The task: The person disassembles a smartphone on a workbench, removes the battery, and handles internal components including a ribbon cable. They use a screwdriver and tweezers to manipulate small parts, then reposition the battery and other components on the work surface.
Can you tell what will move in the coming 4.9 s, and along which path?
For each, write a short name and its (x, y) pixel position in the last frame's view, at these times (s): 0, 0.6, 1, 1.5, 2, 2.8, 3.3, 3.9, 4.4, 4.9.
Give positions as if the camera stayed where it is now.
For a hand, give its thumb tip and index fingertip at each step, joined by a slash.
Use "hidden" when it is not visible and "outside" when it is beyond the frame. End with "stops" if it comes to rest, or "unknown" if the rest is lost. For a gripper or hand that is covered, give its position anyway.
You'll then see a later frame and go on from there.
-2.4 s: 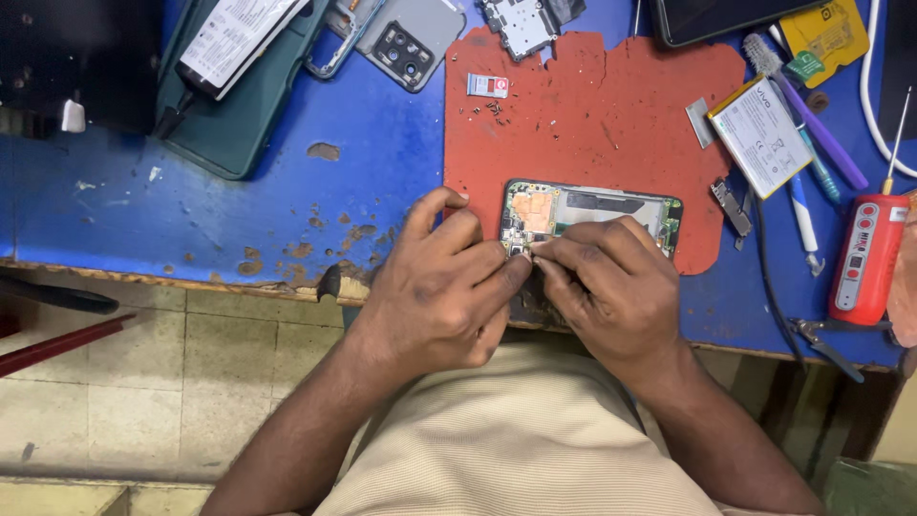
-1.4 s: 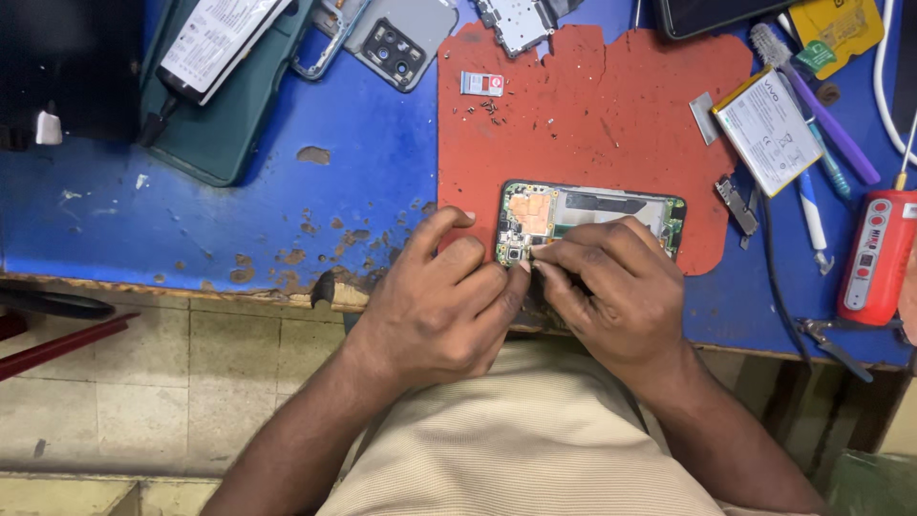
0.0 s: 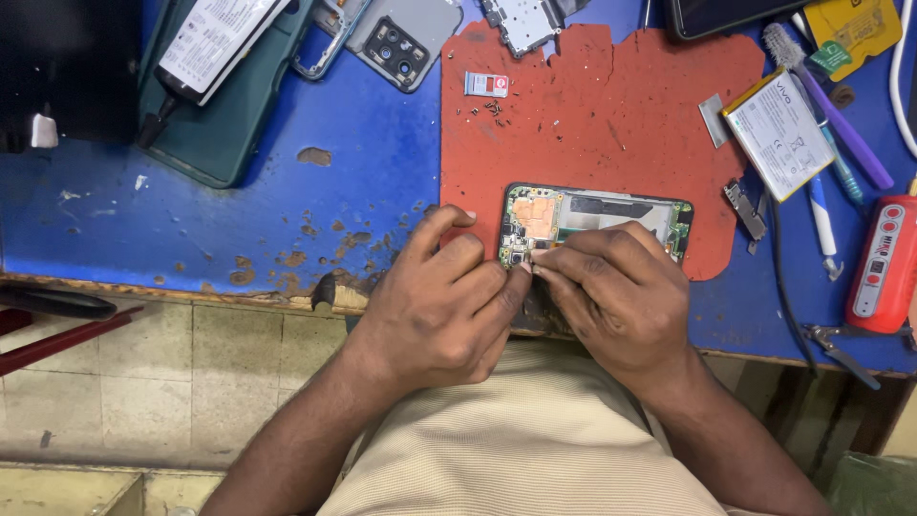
teal precision screwdriver: (842, 172) (842, 172) (842, 172) (915, 193) (812, 225) (601, 291) (592, 288) (608, 289) (603, 293) (611, 304)
opened smartphone chassis: (596, 225) (590, 229) (613, 257) (613, 257) (613, 257) (578, 227) (576, 219) (587, 212) stops
left hand: (506, 301)/(520, 265) (510, 297)/(520, 264) (497, 306)/(519, 271) (516, 336)/(543, 304) (587, 351)/(577, 347) (479, 313)/(502, 266) (481, 301)/(501, 257) (482, 303)/(503, 263) (483, 299)/(499, 266) (479, 306)/(496, 274)
right hand: (540, 269)/(547, 253) (549, 266)/(552, 252) outside (880, 236)/(896, 240) outside (573, 272)/(605, 260) (568, 269)/(596, 259) (579, 267)/(607, 254) (570, 270)/(591, 258) (579, 267)/(600, 256)

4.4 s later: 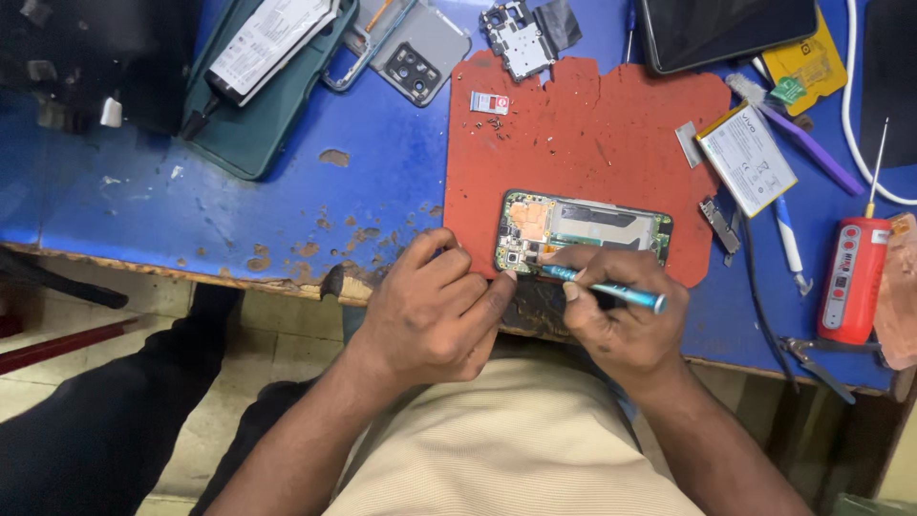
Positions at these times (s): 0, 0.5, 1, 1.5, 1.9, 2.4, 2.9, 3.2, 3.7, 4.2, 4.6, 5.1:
teal precision screwdriver: (602, 285) (609, 290) (671, 331) outside outside outside outside outside stops
white phone battery: (747, 158) (747, 158) (747, 158) (747, 158) (747, 158) (747, 158) (747, 158) (763, 161) (838, 183) (706, 206) (683, 225) (660, 219)
opened smartphone chassis: (583, 235) (592, 241) (672, 311) stops
left hand: (493, 305)/(509, 274) (489, 312)/(506, 280) (490, 317)/(517, 295) (487, 324)/(520, 305) (564, 315)/(586, 273) (522, 346)/(559, 321) (501, 288)/(537, 264) (498, 277)/(533, 248) (495, 273)/(524, 244) (603, 268)/(622, 227) (667, 261)/(656, 240) (604, 246)/(610, 244)
right hand: (570, 285)/(589, 274) (578, 282)/(597, 272) (614, 283)/(639, 269) (870, 323)/(903, 322) (839, 300)/(869, 299) (848, 296)/(883, 296) (839, 207)/(874, 191) (752, 216)/(818, 163) (871, 234)/(872, 176) (748, 257)/(741, 198) (699, 272)/(725, 228) (667, 260)/(694, 234)

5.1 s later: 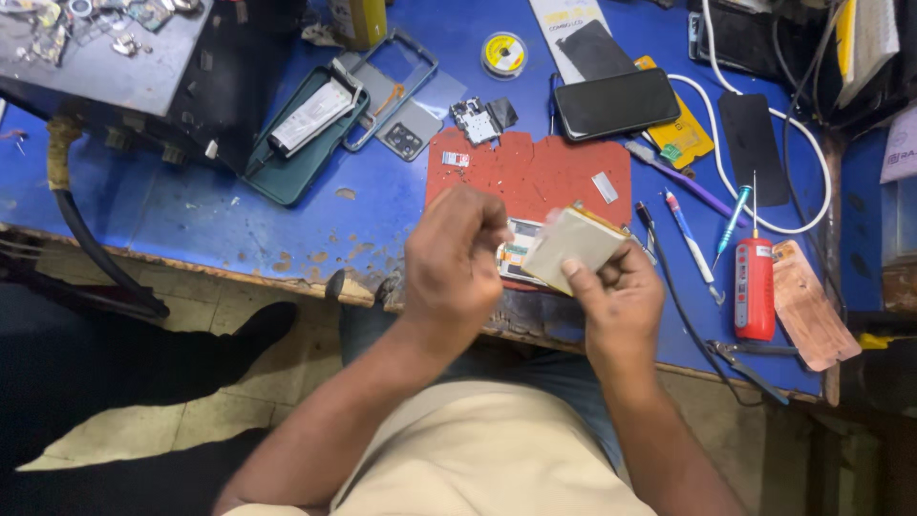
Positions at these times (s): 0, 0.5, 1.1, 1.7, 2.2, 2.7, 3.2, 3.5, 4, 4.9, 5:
white phone battery: (573, 249) (555, 257) (538, 273) (539, 285) (531, 287) (533, 322) (535, 340) (545, 264) (509, 222) (525, 261) (516, 264)
left hand: (494, 230)/(490, 221) (534, 253)/(527, 244) (517, 250)/(507, 244) (521, 256)/(510, 257) (516, 262)/(512, 252) (527, 292)/(509, 285) (548, 326)/(553, 364) (487, 260)/(506, 283) (495, 235)/(493, 239) (501, 234)/(500, 224) (497, 225)/(497, 224)
right hand: (566, 265)/(583, 244) (585, 262)/(610, 212) (564, 251)/(583, 244) (567, 266)/(588, 257) (561, 284)/(559, 266) (552, 306)/(555, 300) (568, 319)/(564, 308) (558, 260)/(559, 255) (521, 241)/(534, 200) (523, 305)/(546, 228) (523, 307)/(542, 231)

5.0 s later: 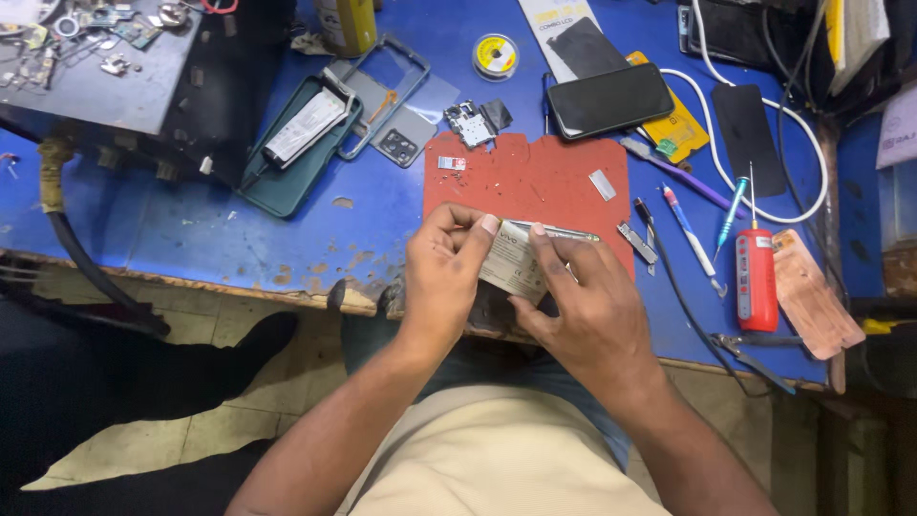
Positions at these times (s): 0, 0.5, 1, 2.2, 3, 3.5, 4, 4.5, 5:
white phone battery: (512, 261) (524, 246) (545, 186) stops
opened smartphone chassis: (566, 236) (566, 236) (566, 236) (566, 236) (525, 272) (526, 271) stops
left hand: (491, 222)/(491, 222) (468, 223)/(478, 213) (410, 232)/(420, 223) (432, 247)/(438, 236) (490, 305)/(492, 217) (490, 300)/(490, 217) (486, 291)/(500, 217) (487, 284)/(502, 214) (487, 283)/(504, 217)
right hand: (521, 303)/(536, 227) (536, 293)/(554, 217) (617, 250)/(657, 188) (634, 331)/(663, 292) (553, 315)/(577, 268) (564, 312)/(572, 264) (549, 312)/(566, 258) (559, 302)/(572, 265) (555, 300)/(566, 265)

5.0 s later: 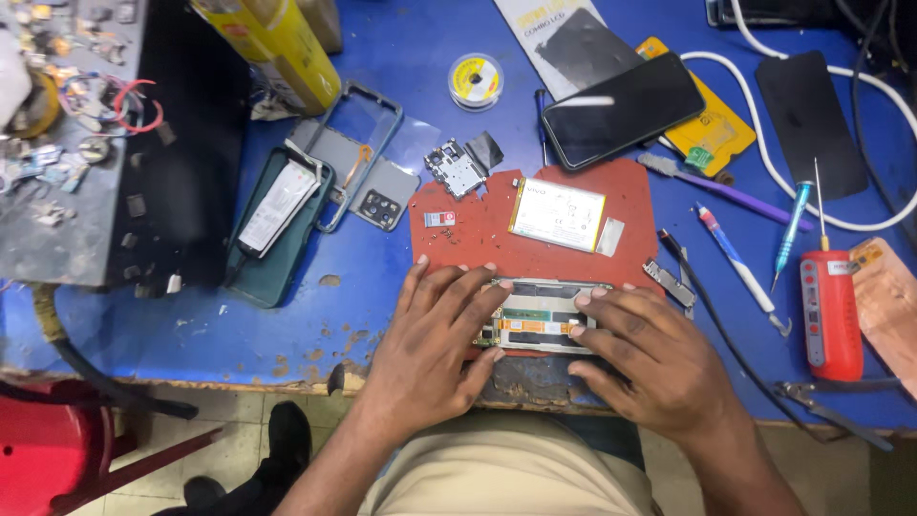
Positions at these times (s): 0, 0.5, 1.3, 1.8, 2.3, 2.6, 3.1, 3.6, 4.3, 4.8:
opened smartphone chassis: (537, 317) (540, 322) (520, 334) stops
left hand: (493, 354)/(500, 285) (493, 343)/(483, 276) (515, 312)/(502, 256) (443, 350)/(434, 312) (368, 352)/(365, 350) (365, 360)/(356, 372) (350, 358)/(331, 383) (356, 362)/(335, 387) (373, 362)/(358, 383) (376, 363)/(358, 386)
right hand: (572, 367)/(581, 329) (588, 414)/(599, 404) (582, 435)/(592, 420) (578, 414)/(585, 403) (513, 296)/(545, 223) (627, 341)/(649, 325) (648, 381)/(674, 380) (552, 296)/(545, 284) (544, 287)/(528, 273) (541, 274)/(538, 264)

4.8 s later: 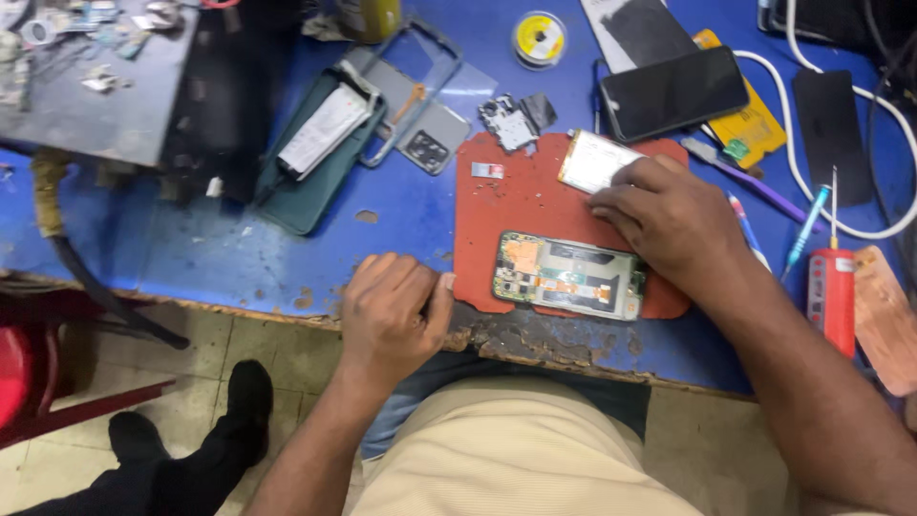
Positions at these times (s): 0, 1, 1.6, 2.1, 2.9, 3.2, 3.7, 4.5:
left hand: (451, 275)/(433, 295) (454, 267)/(433, 287) (458, 278)/(444, 291) (447, 278)/(424, 300) (450, 283)/(430, 306) (445, 289)/(424, 311) (468, 287)/(463, 262) (509, 309)/(505, 230)
right hand: (603, 213)/(602, 205) (591, 209)/(601, 206) (599, 214)/(614, 198) (596, 217)/(605, 211) (523, 186)/(533, 173) (632, 200)/(633, 185) (652, 303)/(662, 306) (648, 297)/(664, 296)

